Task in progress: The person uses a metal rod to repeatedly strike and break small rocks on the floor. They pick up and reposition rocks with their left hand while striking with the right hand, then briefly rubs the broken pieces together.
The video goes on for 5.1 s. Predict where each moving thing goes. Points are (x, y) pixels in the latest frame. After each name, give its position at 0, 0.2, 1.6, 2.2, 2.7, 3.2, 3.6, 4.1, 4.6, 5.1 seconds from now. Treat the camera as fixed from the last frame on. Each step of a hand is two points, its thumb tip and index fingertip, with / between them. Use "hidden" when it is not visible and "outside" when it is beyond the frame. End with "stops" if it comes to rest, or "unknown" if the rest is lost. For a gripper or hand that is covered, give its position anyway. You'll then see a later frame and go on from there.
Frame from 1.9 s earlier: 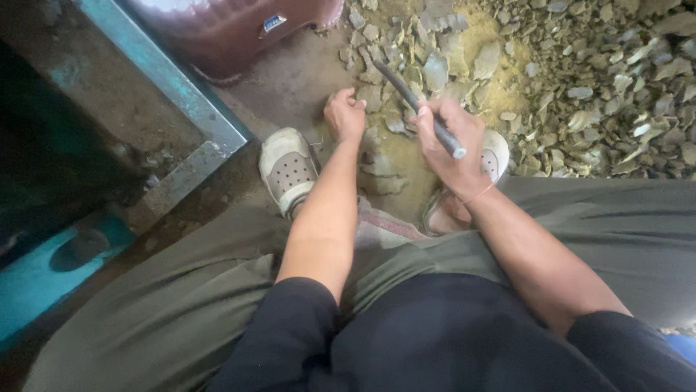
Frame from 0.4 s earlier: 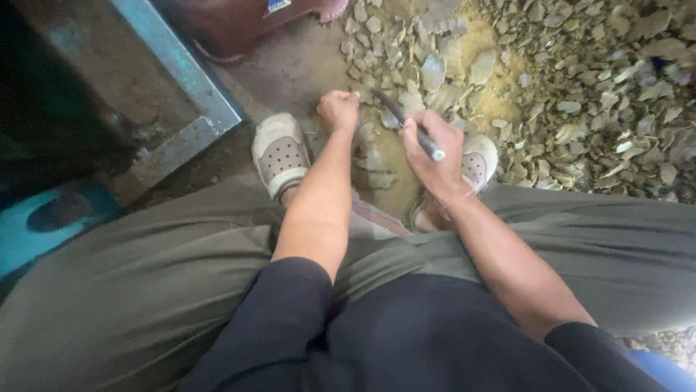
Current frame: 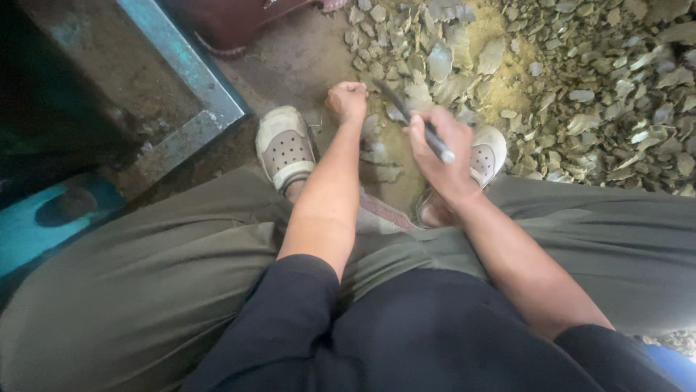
dark metal rod: (414, 120) (414, 121) (459, 133) (435, 134) (418, 137) (420, 136) (418, 134) (413, 126) (428, 129) (406, 89)
small grey-green rock flake: hidden hidden (378, 92) (373, 103) (371, 108) (373, 105) (363, 109) (360, 109) hidden hidden
left hand: (360, 86)/(360, 90) (361, 87)/(359, 91) (351, 99)/(361, 99) (363, 113)/(360, 89) (365, 113)/(361, 94) (361, 110)/(358, 94) (357, 110)/(352, 93) (351, 103)/(351, 97) (351, 123)/(345, 105) (343, 115)/(317, 84)
right hand: (414, 117)/(415, 119) (412, 115)/(414, 118) (465, 126)/(455, 128) (432, 130)/(430, 126) (423, 134)/(429, 142) (415, 134)/(417, 136) (416, 131)/(415, 132) (414, 124)/(414, 124) (422, 127)/(425, 130) (396, 87)/(399, 77)

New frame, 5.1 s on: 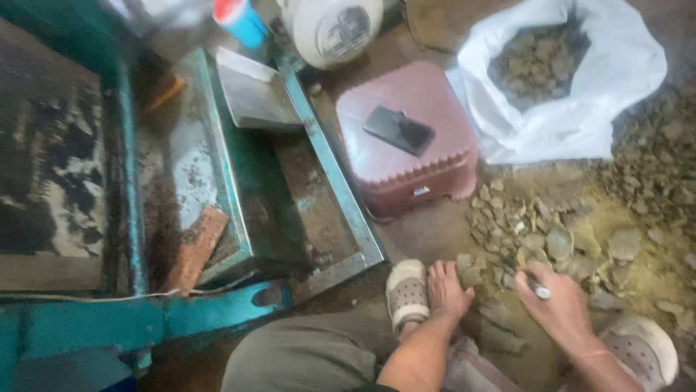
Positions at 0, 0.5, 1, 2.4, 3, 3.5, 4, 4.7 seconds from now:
dark metal rod: (525, 278) (557, 313) (555, 318) (514, 322) (515, 323) (521, 317) (515, 327) (497, 330)
broad flat grey-green rock: (469, 269) (485, 278) (478, 279) (482, 290) (485, 294) (486, 285) (482, 291) (474, 294)
left hand: (471, 289)/(451, 262) (481, 302)/(470, 273) (477, 301)/(465, 273) (488, 307)/(464, 277) (485, 311)/(466, 278) (481, 308)/(466, 277) (486, 310)/(467, 278) (488, 312)/(461, 273)
right hand: (515, 275)/(519, 268) (552, 313)/(556, 307) (560, 317)/(554, 312) (519, 324)/(517, 317) (520, 323)/(518, 316) (519, 319)/(518, 310) (511, 330)/(510, 321) (497, 335)/(497, 325)

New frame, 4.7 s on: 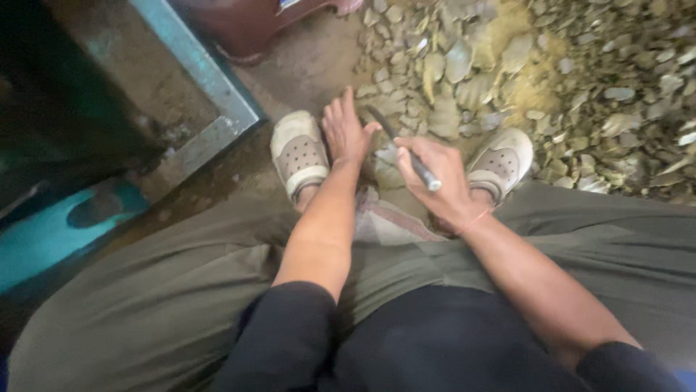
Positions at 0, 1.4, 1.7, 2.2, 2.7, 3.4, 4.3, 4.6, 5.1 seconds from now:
dark metal rod: (403, 148) (422, 145) (459, 143) (490, 138) (413, 164) (418, 165) (397, 165) (410, 164) (414, 166)
small pale grey rock flake: (386, 156) (386, 156) (394, 154) (388, 134) (375, 128) (372, 123) (363, 128) (360, 135) (363, 143)
left hand: (381, 127)/(349, 87) (376, 123)/(359, 98) (381, 141)/(371, 111) (374, 145)/(356, 140) (364, 147)/(353, 122) (361, 140)/(353, 115) (353, 132)/(352, 129) stops
right hand: (404, 153)/(403, 142) (419, 143)/(416, 136) (451, 137)/(446, 137) (485, 128)/(476, 129) (412, 172)/(409, 165) (413, 166)/(413, 165) (393, 177)/(390, 168) (410, 167)/(403, 161) (411, 169)/(407, 163)

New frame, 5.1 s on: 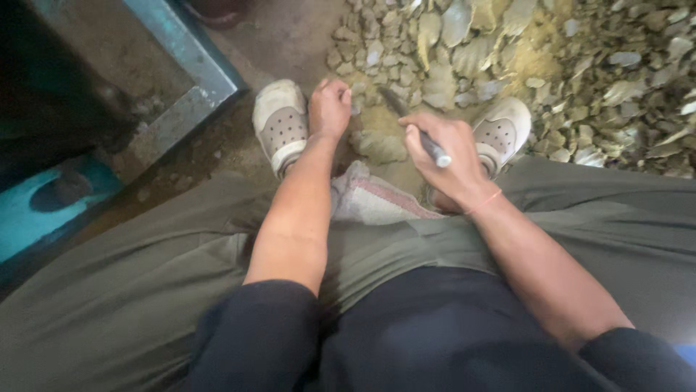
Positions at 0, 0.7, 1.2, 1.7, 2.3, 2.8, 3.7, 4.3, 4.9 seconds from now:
dark metal rod: (414, 126) (467, 137) (474, 141) (435, 144) (422, 144) (447, 154) (447, 151) (424, 142) (424, 138)
long flat grey-green rock: (378, 146) (389, 148) (392, 119) (382, 114) (378, 107) (378, 105) (373, 107) (368, 102) (366, 102)
left hand: (348, 93)/(344, 90) (369, 160)/(379, 127) (360, 132)/(365, 101) (363, 128)/(366, 96) (365, 127)/(366, 94) (357, 123)/(364, 94) (354, 122)/(354, 93) stops
right hand: (411, 130)/(406, 123) (458, 132)/(453, 133) (468, 135)/(459, 136) (437, 148)/(431, 145) (428, 145)/(422, 140) (438, 147)/(432, 146) (441, 143)/(436, 139) (419, 138)/(416, 134) (425, 137)/(424, 137)

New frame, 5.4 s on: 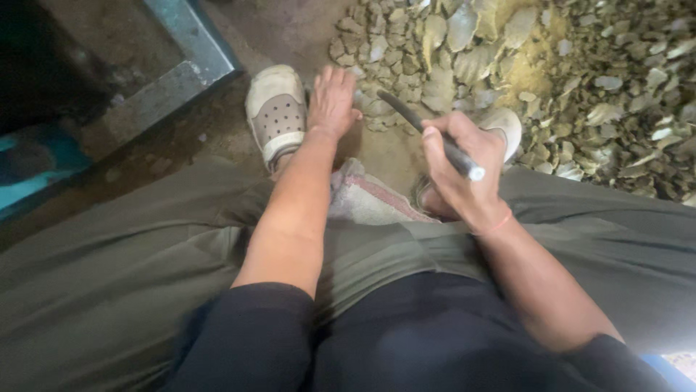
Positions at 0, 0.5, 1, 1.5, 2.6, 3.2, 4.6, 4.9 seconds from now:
dark metal rod: (431, 133) (396, 141) (397, 131) (483, 144) (560, 99) (539, 87) (504, 46) (485, 57)
left hand: (357, 115)/(350, 83) (358, 114)/(352, 81) (359, 113)/(356, 81) (375, 91)/(366, 67) (414, 65)/(407, 36) (429, 71)/(416, 30) (420, 54)/(418, 28) (425, 51)/(420, 25)
right hand: (423, 123)/(421, 121) (399, 141)/(415, 151) (395, 144)/(396, 137) (470, 143)/(465, 131) (562, 93)/(553, 83) (546, 90)/(537, 79) (519, 39)/(508, 44) (498, 50)/(486, 53)

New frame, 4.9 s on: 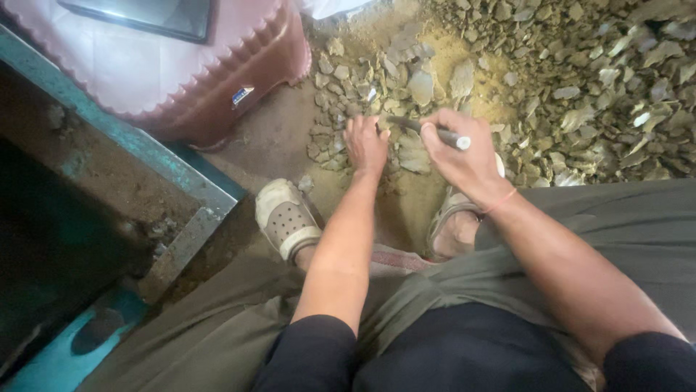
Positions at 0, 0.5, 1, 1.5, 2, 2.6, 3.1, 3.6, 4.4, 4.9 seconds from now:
dark metal rod: (426, 130) (443, 118) (474, 104) (501, 96) (493, 73) (465, 71) (466, 76) (509, 47) (472, 58) (436, 56)
left hand: (390, 129)/(378, 114) (391, 124)/(377, 111) (397, 114)/(387, 100) (390, 107)/(382, 97) (399, 79)/(395, 63) (401, 86)/(384, 74) (401, 85)/(385, 73) (421, 50)/(430, 16) (378, 47)/(371, 29) (382, 63)/(366, 42)
right hand: (433, 122)/(426, 126) (436, 109)/(428, 115) (473, 97)/(463, 104) (507, 78)/(493, 88) (506, 62)/(493, 62) (466, 57)/(457, 63) (472, 59)/(465, 68) (521, 42)/(508, 39) (474, 52)/(470, 49) (450, 51)/(444, 52)

